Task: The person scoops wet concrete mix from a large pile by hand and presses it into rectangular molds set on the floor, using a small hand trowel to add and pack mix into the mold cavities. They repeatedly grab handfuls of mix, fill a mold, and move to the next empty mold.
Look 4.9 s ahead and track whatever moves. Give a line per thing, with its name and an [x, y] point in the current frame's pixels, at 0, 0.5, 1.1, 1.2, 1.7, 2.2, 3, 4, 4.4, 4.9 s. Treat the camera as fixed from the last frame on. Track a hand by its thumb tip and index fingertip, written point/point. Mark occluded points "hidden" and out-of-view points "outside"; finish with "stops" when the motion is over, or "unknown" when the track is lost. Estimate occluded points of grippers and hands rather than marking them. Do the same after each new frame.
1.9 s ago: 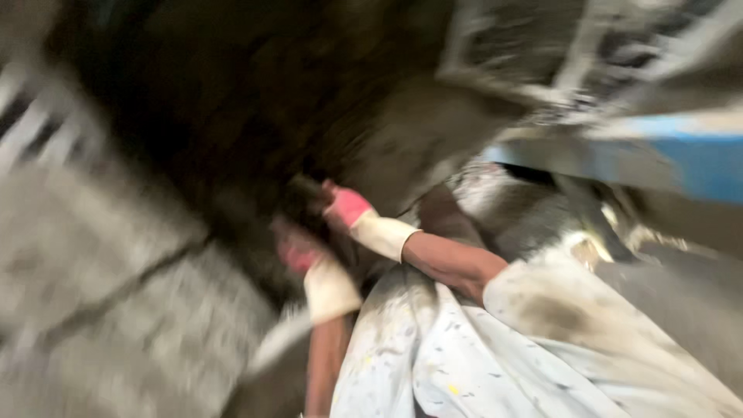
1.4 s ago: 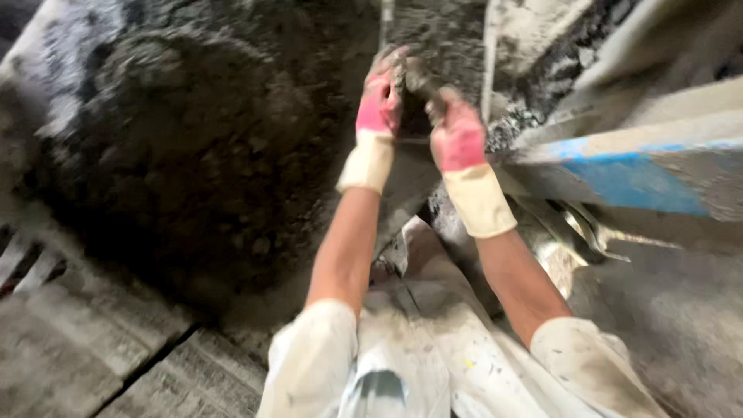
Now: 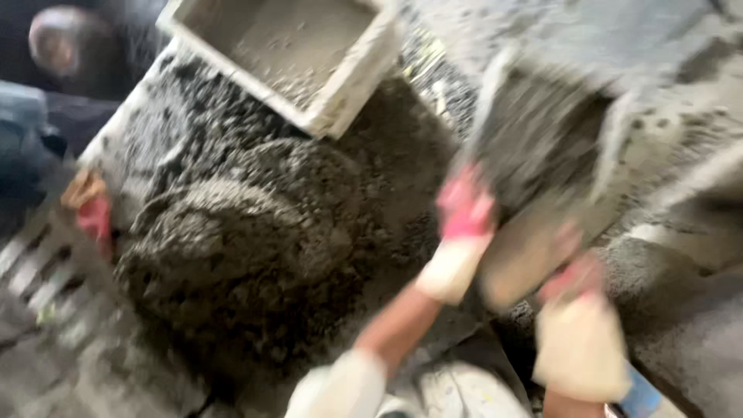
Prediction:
oval metal hand trowel: [525, 250] [519, 100] [500, 177] [497, 191] [481, 257] [355, 216] [356, 292] [401, 117] [382, 127] [376, 245]
rectangular gray mold: [543, 137] outside hidden hidden hidden hidden hidden hidden hidden hidden
rectangular gray mold: [284, 49] [301, 42] [512, 199] [521, 213] [453, 261] [455, 252] stops
left hand: [482, 181]/[477, 157] [367, 70]/[362, 58] [478, 283]/[484, 280] [480, 287]/[482, 284] [374, 337]/[374, 333] [180, 163]/[200, 137] [276, 239]/[288, 219] [249, 122]/[235, 88] [297, 136]/[312, 114] [284, 220]/[322, 221]
right hand: [571, 219]/[564, 206] [529, 71]/[520, 69] [508, 290]/[499, 278] [513, 321]/[504, 309] [494, 246]/[500, 228] [352, 217]/[360, 206] [382, 269]/[380, 263] [421, 104]/[436, 105] [364, 132]/[377, 132] [384, 260]/[387, 255]

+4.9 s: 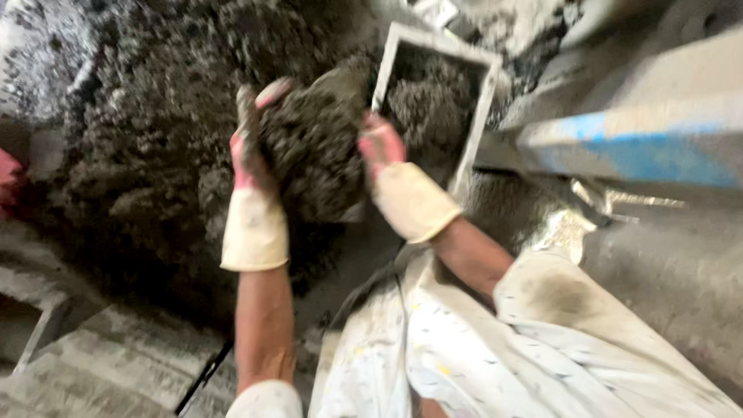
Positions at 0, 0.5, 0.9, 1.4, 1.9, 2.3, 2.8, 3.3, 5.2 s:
oval metal hand trowel: [346, 122] [444, 91] [516, 159] [514, 195] [470, 186] [319, 236] [408, 202] [517, 203] [502, 45]
left hand: [245, 88]/[287, 81] [441, 114]/[421, 77] [485, 93]/[498, 61] [445, 141]/[420, 108] [427, 179]/[405, 139] [265, 289]/[243, 282] [341, 188]/[356, 164] [483, 163]/[475, 118] outside
right hand: [360, 132]/[360, 133] [458, 125]/[462, 110] [526, 152]/[552, 149] [531, 190]/[548, 174] [472, 178]/[494, 156] [324, 242]/[327, 224] [409, 208]/[400, 177] [522, 195]/[549, 186] [506, 27]/[501, 25]

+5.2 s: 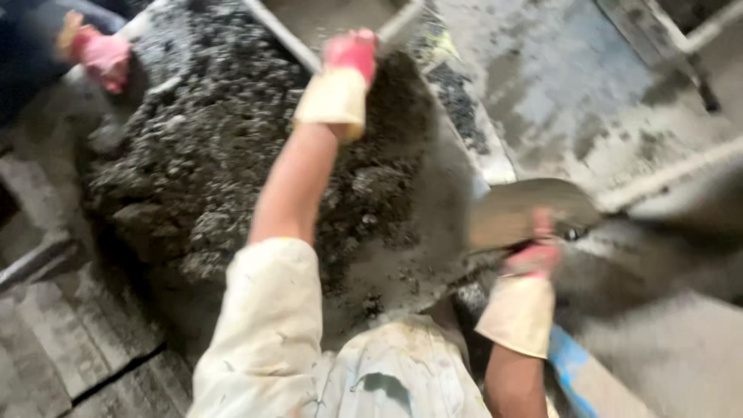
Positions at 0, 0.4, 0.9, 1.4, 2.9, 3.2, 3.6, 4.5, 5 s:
oval metal hand trowel: [532, 214] [519, 309] [493, 315] hidden [526, 288] [437, 210] [385, 276] [265, 276] [429, 284]
rectangular gray mold: [334, 21] [464, 132] [426, 248] [424, 263] stops
left hand: [370, 41]/[373, 39] [438, 184]/[444, 172] [403, 294]/[403, 293] [184, 308]/[173, 286] [332, 255]/[357, 244] [316, 291]/[317, 268] [231, 319]/[217, 305] [192, 281]/[215, 265] [335, 290]/[360, 257]
right hand: [541, 202]/[541, 195] [536, 303]/[538, 291] [505, 310]/[511, 295] unknown

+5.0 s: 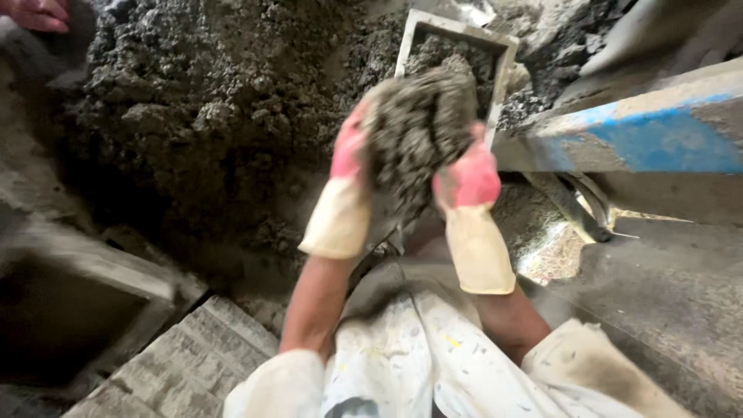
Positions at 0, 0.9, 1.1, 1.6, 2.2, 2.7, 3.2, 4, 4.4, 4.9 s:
oval metal hand trowel: [455, 122] [510, 182] [520, 192] [527, 201] [533, 216] [539, 220] [515, 220] [478, 81] [523, 58] [352, 113]
rectangular gray mold: [455, 70] [455, 70] [455, 70] [455, 70] [455, 70] [455, 70] [455, 70] outside hidden hidden
left hand: [383, 110]/[392, 81] [503, 64]/[518, 31] [460, 59]/[460, 49] [453, 119]/[435, 86] [481, 65]/[484, 29] [426, 116]/[416, 83] [424, 53]/[413, 29] [436, 31]/[428, 31] [439, 92]/[437, 87] [312, 277]/[276, 287]
right hand: [445, 159]/[460, 125] [515, 179]/[541, 160] [526, 200]/[548, 179] [532, 203]/[553, 181] [541, 217]/[564, 200] [546, 220]/[567, 204] [528, 212]/[541, 196] [486, 61]/[486, 53] [530, 48]/[545, 28] [355, 126]/[350, 99]

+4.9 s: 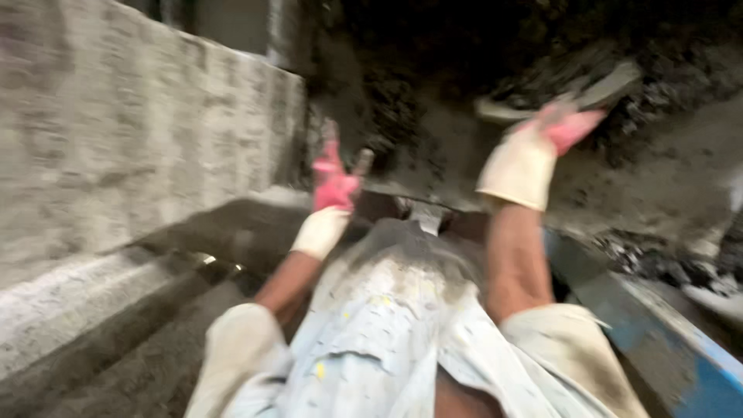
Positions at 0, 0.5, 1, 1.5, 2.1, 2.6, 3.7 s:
oval metal hand trowel: [560, 99] [673, 171] outside [729, 189] [629, 249] [565, 287] outside
rectangular gray mold: hidden hidden hidden hidden outside [727, 146] [696, 142]
left hand: [363, 159]/[334, 130] [486, 30]/outside [485, 7]/outside unknown
right hand: [544, 110]/[577, 88] [693, 186]/outside [692, 6]/outside outside [739, 36]/[741, 13] [574, 286]/[586, 287] outside

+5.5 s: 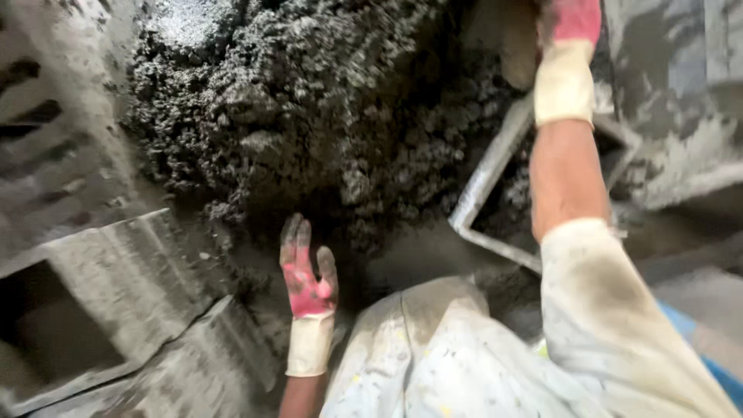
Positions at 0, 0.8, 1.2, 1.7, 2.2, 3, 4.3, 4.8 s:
oval metal hand trowel: [520, 41] [382, 204] [507, 204] [574, 178] [616, 268] [557, 339] [364, 274] [569, 259]
left hand: [328, 249]/[307, 221] [319, 224]/[317, 190] [433, 214]/[446, 179] [556, 220]/[557, 176] [571, 160]/[615, 132] [550, 239]/[571, 193] [337, 251]/[331, 235] [542, 203]/[547, 174]
right hand: outside [381, 199]/[376, 181] [506, 220]/[513, 198] [564, 206]/[586, 196] [648, 271]/[652, 264] [583, 347]/[588, 334] [362, 262]/[365, 245] [575, 264]/[598, 254]

